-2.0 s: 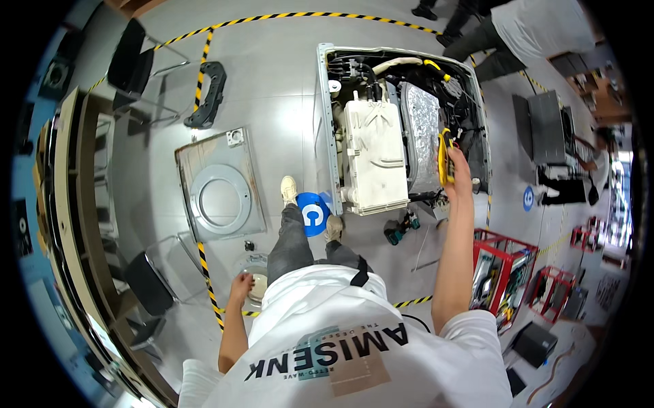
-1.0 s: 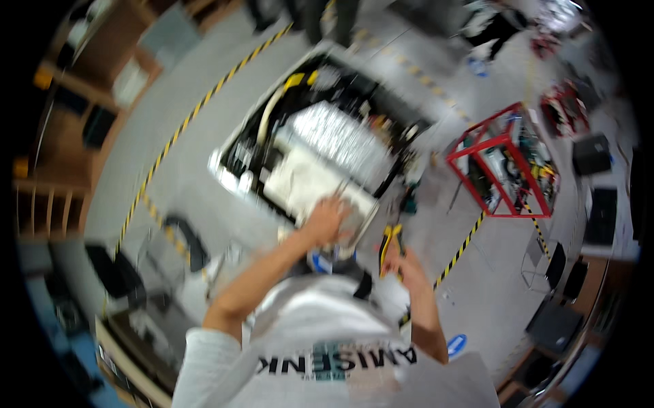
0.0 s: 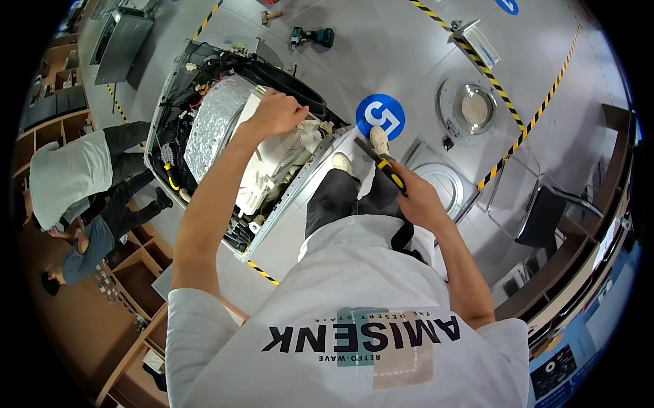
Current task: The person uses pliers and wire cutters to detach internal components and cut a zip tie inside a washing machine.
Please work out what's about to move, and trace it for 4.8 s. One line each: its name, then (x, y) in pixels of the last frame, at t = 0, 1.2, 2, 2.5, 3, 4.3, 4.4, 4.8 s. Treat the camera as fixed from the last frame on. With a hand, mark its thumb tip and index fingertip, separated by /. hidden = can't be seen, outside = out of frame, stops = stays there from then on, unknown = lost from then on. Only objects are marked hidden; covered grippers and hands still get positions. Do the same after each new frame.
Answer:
yellow and black pliers: (384, 166) (368, 125) (357, 138) (363, 150) (365, 153) (353, 138) (350, 136) (362, 143)
white detergent dispenser housing: (274, 153) (274, 149) (273, 150) (269, 155) (265, 159) (265, 166) stops
left hand: (306, 110)/(294, 118) (293, 123)/(284, 129) (290, 131)/(281, 133) (287, 139)/(277, 139) (284, 141)/(275, 141) (286, 149)/(274, 151) stops
right hand: (402, 195)/(393, 163) (391, 133)/(371, 115) (380, 132)/(378, 140) (383, 143)/(379, 153) (389, 150)/(377, 162) (378, 128)/(384, 139) (375, 125)/(381, 136) (387, 134)/(386, 145)

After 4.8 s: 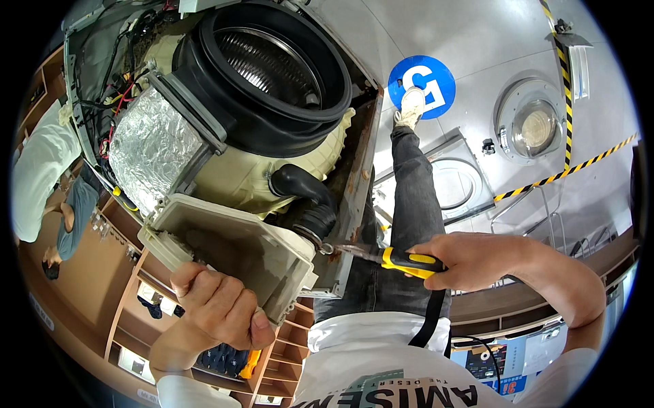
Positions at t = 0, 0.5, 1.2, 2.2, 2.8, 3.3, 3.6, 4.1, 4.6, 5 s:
yellow and black pliers: (394, 259) (404, 209) (403, 174) (464, 205) (181, 238) (172, 216) (170, 218) (172, 229) (172, 220) (167, 213)
white detergent dispenser housing: (233, 255) (236, 242) (245, 228) (223, 256) (229, 235) (235, 203) (232, 204) (229, 206) (228, 212) (228, 214)
left hand: (258, 308)/(238, 309) (268, 292)/(246, 301) (274, 282)/(258, 286) (312, 320)/(301, 309) (230, 248)/(241, 242) (207, 216)/(226, 206) (207, 216)/(224, 208) (207, 216)/(222, 209) (207, 219)/(219, 214) (206, 221)/(221, 214)
right hand: (436, 284)/(426, 278) (443, 233)/(430, 210) (437, 207)/(422, 170) (494, 267)/(487, 222) (184, 252)/(171, 229) (149, 223)/(155, 210) (151, 227)/(152, 211) (159, 239)/(156, 222) (156, 230)/(157, 212) (148, 226)/(157, 203)

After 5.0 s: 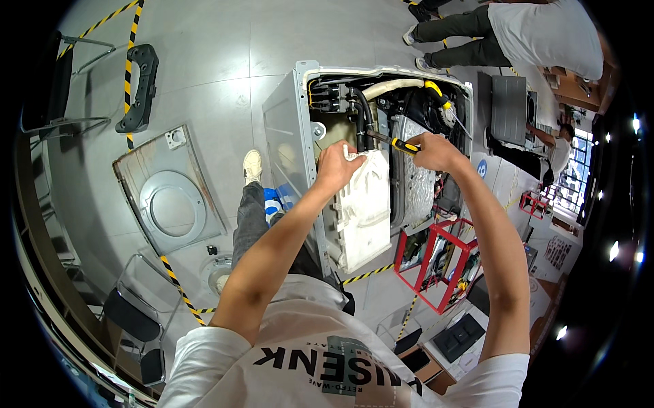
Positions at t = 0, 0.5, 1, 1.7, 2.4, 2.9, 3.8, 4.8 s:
yellow and black pliers: (401, 144) (397, 144) (415, 196) (380, 260) (395, 266) (389, 269) (398, 264) (395, 251)
left hand: (365, 158)/(351, 154) (364, 157)/(351, 153) (354, 131)/(347, 117) (342, 224)/(317, 200) (356, 232)/(330, 216) (350, 233)/(329, 219) (358, 242)/(339, 217) (325, 265)/(317, 249)
right hand: (420, 160)/(410, 146) (422, 161)/(416, 146) (411, 217)/(419, 205) (370, 263)/(372, 255) (384, 270)/(388, 264) (371, 276)/(377, 264) (388, 270)/(391, 260) (382, 259)/(385, 247)

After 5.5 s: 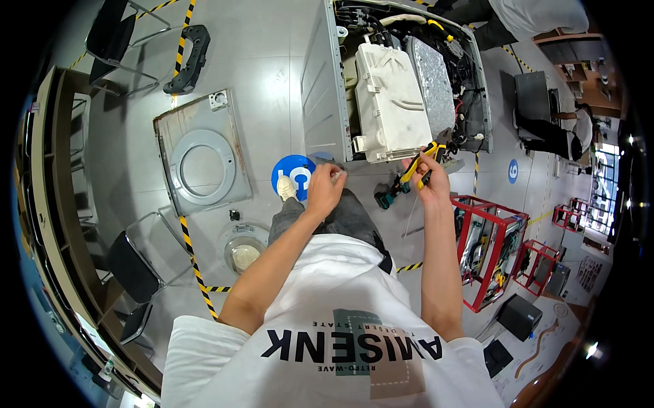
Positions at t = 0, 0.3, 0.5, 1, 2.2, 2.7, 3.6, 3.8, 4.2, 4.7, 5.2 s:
yellow and black pliers: (427, 156) (426, 148) (428, 145) (425, 146) (370, 124) (366, 124) (369, 123) (367, 123) (369, 124) (371, 137) (373, 133)
white detergent dispenser housing: (390, 102) (390, 102) (387, 104) (392, 110) (421, 117) (421, 111) (420, 108) (418, 110) (417, 117) (417, 123) (419, 123)
left hand: (346, 178)/(335, 165) (359, 161)/(359, 161) (366, 151)/(378, 148) (378, 144)/(391, 135) (390, 134)/(394, 119) (396, 127)/(389, 123) (387, 126)/(386, 121) (382, 128)/(384, 121) (366, 139)/(378, 123) (362, 144)/(378, 119) (365, 139)/(385, 122)
right hand: (421, 155)/(422, 148) (418, 151)/(419, 144) (421, 151)/(419, 142) (440, 159)/(426, 142) (394, 125)/(372, 120) (386, 121)/(375, 117) (393, 121)/(382, 116) (392, 119)/(380, 118) (394, 122)/(388, 114) (408, 151)/(387, 137) (411, 150)/(388, 132)

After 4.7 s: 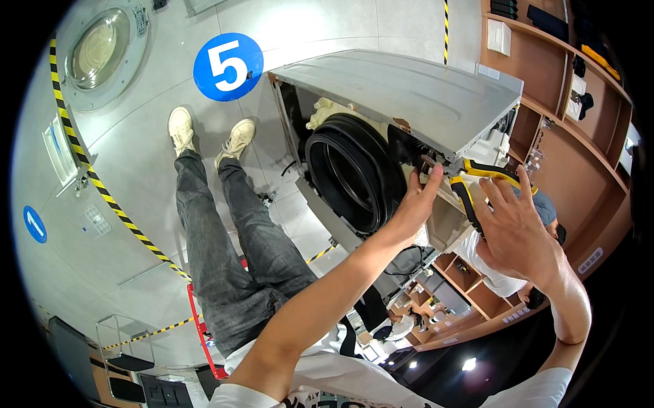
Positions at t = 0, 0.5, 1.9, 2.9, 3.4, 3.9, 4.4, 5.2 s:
left hand: (437, 163)/(429, 166) (436, 164)/(441, 178) (454, 168)/(446, 183) (454, 179)/(444, 185) (454, 177)/(458, 188) (446, 169)/(455, 187) (456, 189)/(444, 183) (471, 184)/(446, 181)
right hand: (483, 236)/(483, 202) (485, 238)/(485, 200) (492, 206)/(490, 192) (485, 222)/(491, 191) (486, 226)/(489, 192) (492, 217)/(489, 197) (509, 185)/(500, 170) (513, 182)/(502, 169)

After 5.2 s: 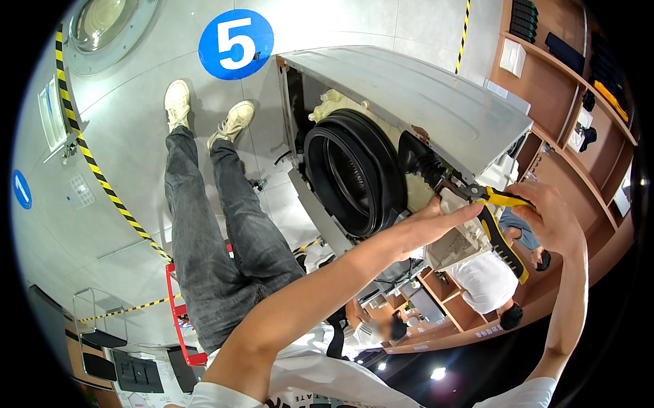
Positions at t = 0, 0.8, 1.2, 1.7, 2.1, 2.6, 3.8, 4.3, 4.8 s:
left hand: (482, 208)/(450, 197) (474, 208)/(440, 199) (474, 208)/(443, 202) (477, 211)/(441, 197) (475, 201)/(437, 203) (477, 206)/(434, 200) (447, 186)/(438, 191) (454, 200)/(440, 191) (452, 201)/(441, 193)
right hand: (520, 210)/(511, 195) (517, 198)/(507, 185) (482, 249)/(509, 177) (486, 242)/(505, 179) (475, 236)/(501, 186) (476, 239)/(504, 172) (491, 235)/(511, 190) (477, 236)/(509, 194) (473, 240)/(506, 197)

